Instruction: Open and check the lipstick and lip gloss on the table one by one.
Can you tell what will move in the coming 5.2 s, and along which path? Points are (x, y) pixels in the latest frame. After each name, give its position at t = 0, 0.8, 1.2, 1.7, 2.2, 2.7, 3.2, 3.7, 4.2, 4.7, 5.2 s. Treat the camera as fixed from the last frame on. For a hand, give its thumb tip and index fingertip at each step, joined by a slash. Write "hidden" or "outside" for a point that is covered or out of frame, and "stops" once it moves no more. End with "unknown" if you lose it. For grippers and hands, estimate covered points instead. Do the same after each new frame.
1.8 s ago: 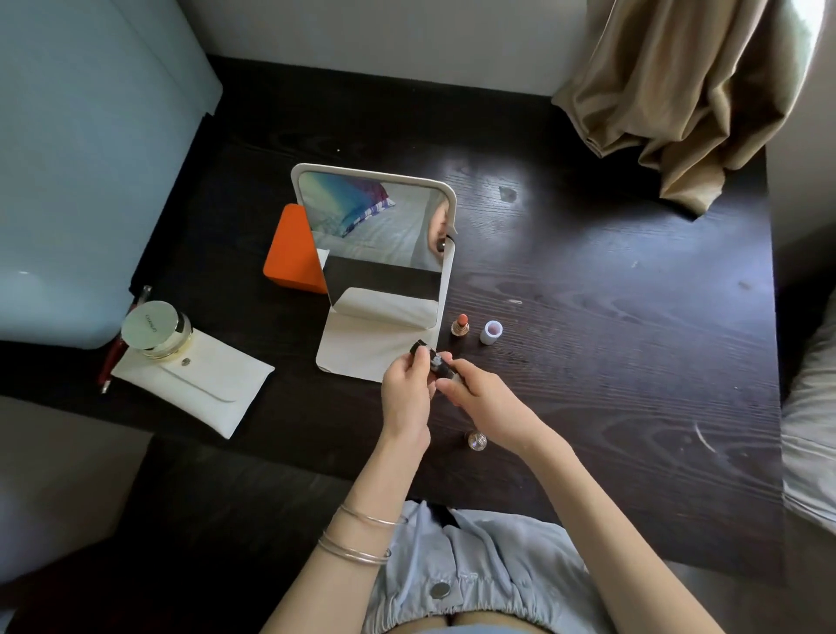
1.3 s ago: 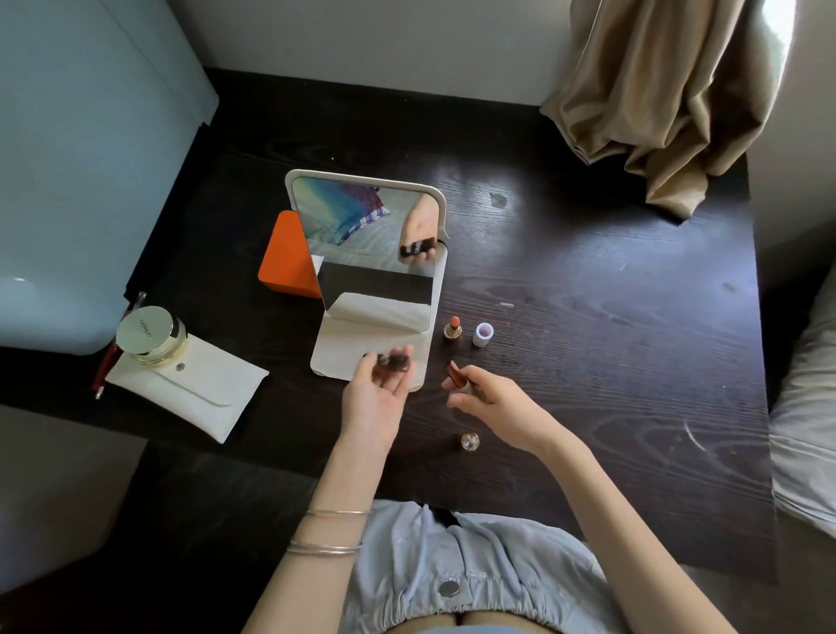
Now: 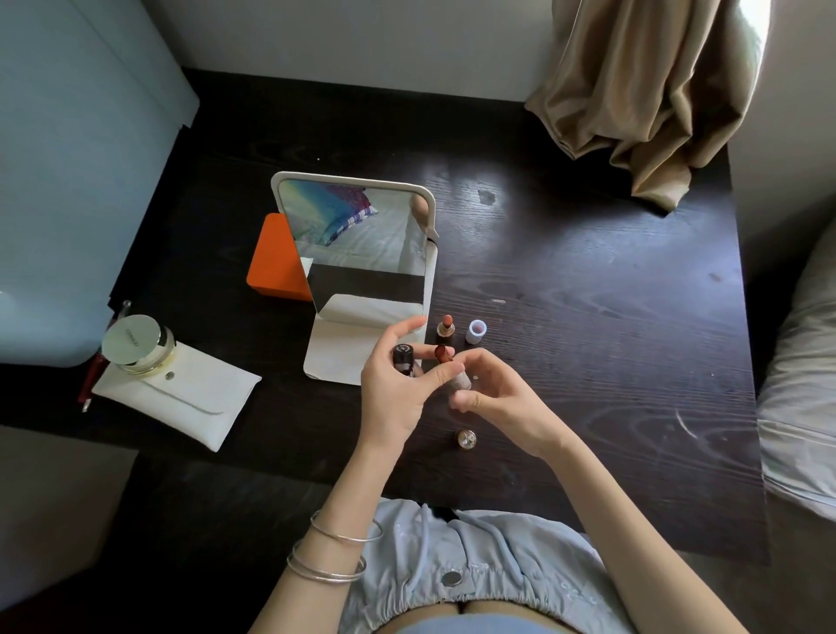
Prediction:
dark red lipstick: (453, 371) (447, 363) (445, 356) stops
black lipstick cap: (402, 357) (407, 351) (410, 375) (417, 372) (411, 373) (446, 394) (464, 403) (480, 377) (478, 364) stops
gold lipstick cap with jeweled top: (466, 439) (466, 439) (466, 439) (466, 439) (466, 439) (466, 439) (466, 439) (466, 439) (466, 439) (466, 439) (460, 412)
left hand: (465, 365)/(430, 319) (462, 360)/(433, 322) (441, 381)/(430, 359) (434, 369)/(437, 351) (429, 382)/(421, 362) (454, 398)/(453, 346) (482, 383)/(472, 354) (454, 364)/(463, 371) (439, 441)/(457, 411) (446, 465)/(470, 423) (472, 428)/(479, 418)
right hand: (446, 391)/(444, 371) (442, 391)/(446, 366) (442, 365)/(442, 353) (440, 366)/(440, 357) (452, 377)/(456, 369) (477, 385)/(474, 374) (482, 389)/(473, 375) (476, 379)/(475, 367) (470, 377)/(476, 360) (470, 379)/(476, 353) (479, 406)/(464, 406)

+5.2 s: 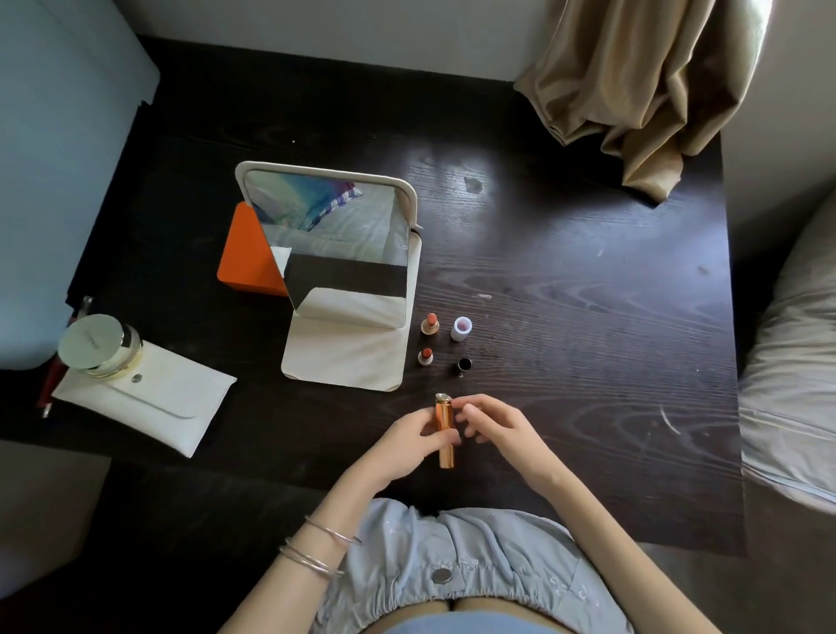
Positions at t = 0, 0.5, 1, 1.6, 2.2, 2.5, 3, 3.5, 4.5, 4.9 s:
gold lipstick with orange-red tip: (447, 454) (429, 460) (424, 449) (415, 426) (424, 425) stops
gold lipstick cap with jeweled top: (444, 414) (462, 411) (494, 419) (450, 444) (456, 440) (458, 444) (461, 443) (464, 443) (467, 450) (467, 452)
left hand: (457, 431)/(464, 419) (467, 429)/(477, 439) (456, 467)/(446, 438) (422, 434)/(426, 409) (431, 426)/(433, 416) (430, 425)/(434, 417) (429, 416)/(433, 409) (427, 414)/(432, 412) (432, 417)/(435, 411) (431, 420)/(434, 412)
right hand: (464, 409)/(449, 409) (442, 404)/(456, 414) (488, 395)/(489, 405) (403, 468)/(393, 429) (412, 458)/(413, 426) (419, 451)/(419, 438) (415, 453)/(415, 404) (416, 447)/(414, 404) (427, 444)/(416, 411) (427, 445)/(416, 413)

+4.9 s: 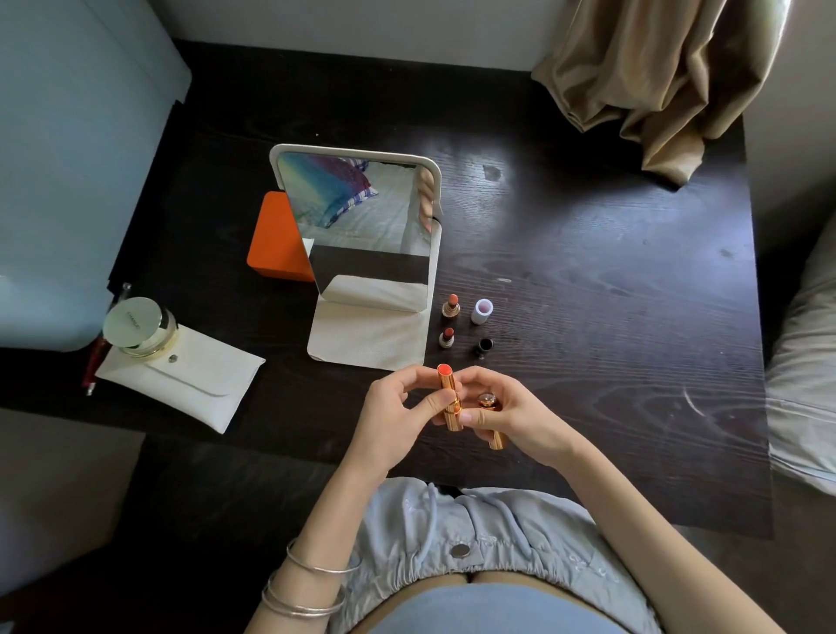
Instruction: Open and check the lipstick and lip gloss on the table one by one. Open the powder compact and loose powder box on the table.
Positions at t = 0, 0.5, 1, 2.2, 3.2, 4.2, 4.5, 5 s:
gold lipstick with orange-red tip: (449, 396) (434, 373) (440, 377) stops
gold lipstick cap with jeweled top: (491, 420) (496, 412) (500, 397) (483, 378) stops
loose powder jar: (145, 331) (145, 331) (145, 331) (145, 331) (145, 331) (145, 331) (146, 326) (224, 357)
shiny round powder jar lid: (135, 322) (135, 322) (135, 322) (135, 322) (135, 322) (135, 322) (146, 322) (214, 355)
left hand: (455, 391)/(458, 382) (441, 387)/(441, 372) (444, 385)/(445, 366) (436, 435)/(448, 436) (396, 407)/(407, 401) (128, 342)/(114, 307) (162, 349)/(151, 288) (209, 375)/(224, 316)
right hand: (451, 415)/(440, 387) (480, 415)/(475, 372) (492, 394)/(490, 379) (473, 392)/(476, 375) (438, 423)/(457, 427) (228, 382)/(222, 379) (212, 384)/(203, 381) (246, 327)/(203, 340)

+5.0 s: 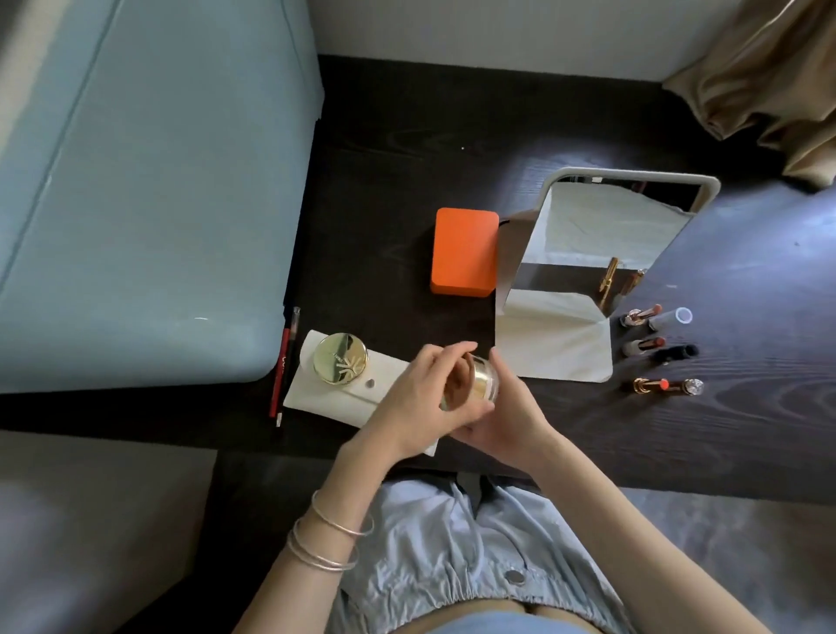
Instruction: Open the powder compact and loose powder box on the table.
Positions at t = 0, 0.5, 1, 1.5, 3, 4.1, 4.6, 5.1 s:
loose powder jar: (483, 382) (522, 392) (506, 398) (491, 375) (476, 332) stops
shiny round powder jar lid: (466, 380) (510, 384) (483, 398) (446, 385) (431, 315) stops
green and gold powder compact: (340, 359) (340, 359) (340, 359) (340, 359) (340, 359) (400, 378) (455, 395) (465, 404)
left hand: (491, 402)/(476, 340) (534, 372)/(500, 374) (499, 342)/(489, 382) (443, 352)/(456, 364) (430, 337)/(411, 281) (414, 403)/(385, 343) (472, 414)/(444, 374) (472, 434)/(484, 379)
right hand: (488, 349)/(442, 365) (536, 367)/(497, 390) (498, 371)/(492, 356) (482, 373)/(493, 351) (482, 330)/(498, 329) (432, 382)/(430, 369) (470, 412)/(447, 376) (471, 416)/(453, 383)

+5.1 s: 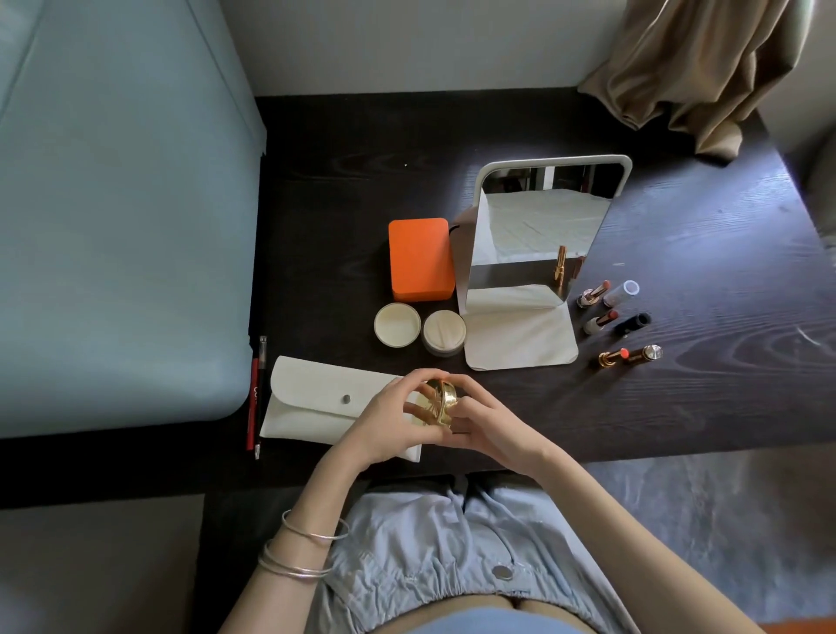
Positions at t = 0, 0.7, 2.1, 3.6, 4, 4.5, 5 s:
green and gold powder compact: (440, 401) (438, 391) (460, 404) (463, 395) (463, 396) (463, 377) (470, 401)
left hand: (449, 428)/(454, 372) (453, 420)/(432, 366) (482, 433)/(476, 384) (467, 413)/(473, 369) (463, 417)/(475, 375) (462, 395)/(474, 359) (462, 409)/(477, 380)
right hand: (446, 410)/(426, 382) (450, 402)/(426, 373) (472, 430)/(452, 392) (462, 401)/(456, 370) (462, 401)/(457, 374) (460, 384)/(453, 357) (453, 399)/(444, 384)

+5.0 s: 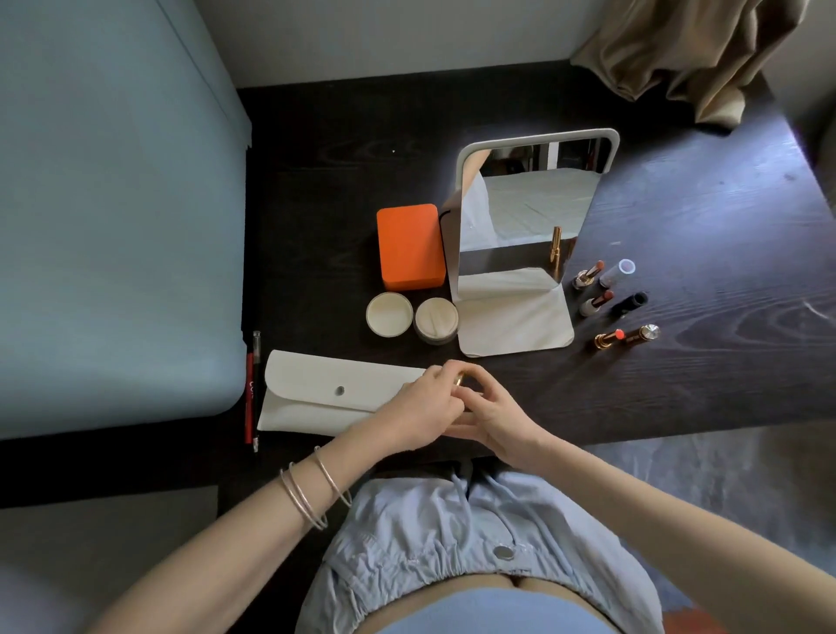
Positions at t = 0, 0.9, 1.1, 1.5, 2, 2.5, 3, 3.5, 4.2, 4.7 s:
green and gold powder compact: (461, 387) (452, 389) (449, 376) (446, 363) (454, 388) (429, 384) (427, 385) (423, 379) (433, 377) (421, 377)
white snap pouch: (340, 397) (340, 397) (340, 397) (340, 397) (340, 397) (340, 397) (340, 397) (340, 397) (334, 402) (316, 411)
left hand: (453, 396)/(470, 366) (449, 406)/(465, 375) (444, 390)/(468, 348) (445, 382)/(453, 327) (446, 402)/(464, 371) (433, 379)/(452, 350) (426, 401)/(421, 342) (411, 395)/(406, 336) (342, 389)/(374, 361) (393, 377)/(372, 364)
right hand: (444, 386)/(435, 372) (443, 392)/(434, 375) (441, 386)/(435, 350) (440, 370)/(432, 339) (432, 388)/(429, 366) (436, 383)/(412, 350) (411, 387)/(414, 355) (427, 380)/(423, 363) (435, 379)/(440, 369) (423, 378)/(429, 364)

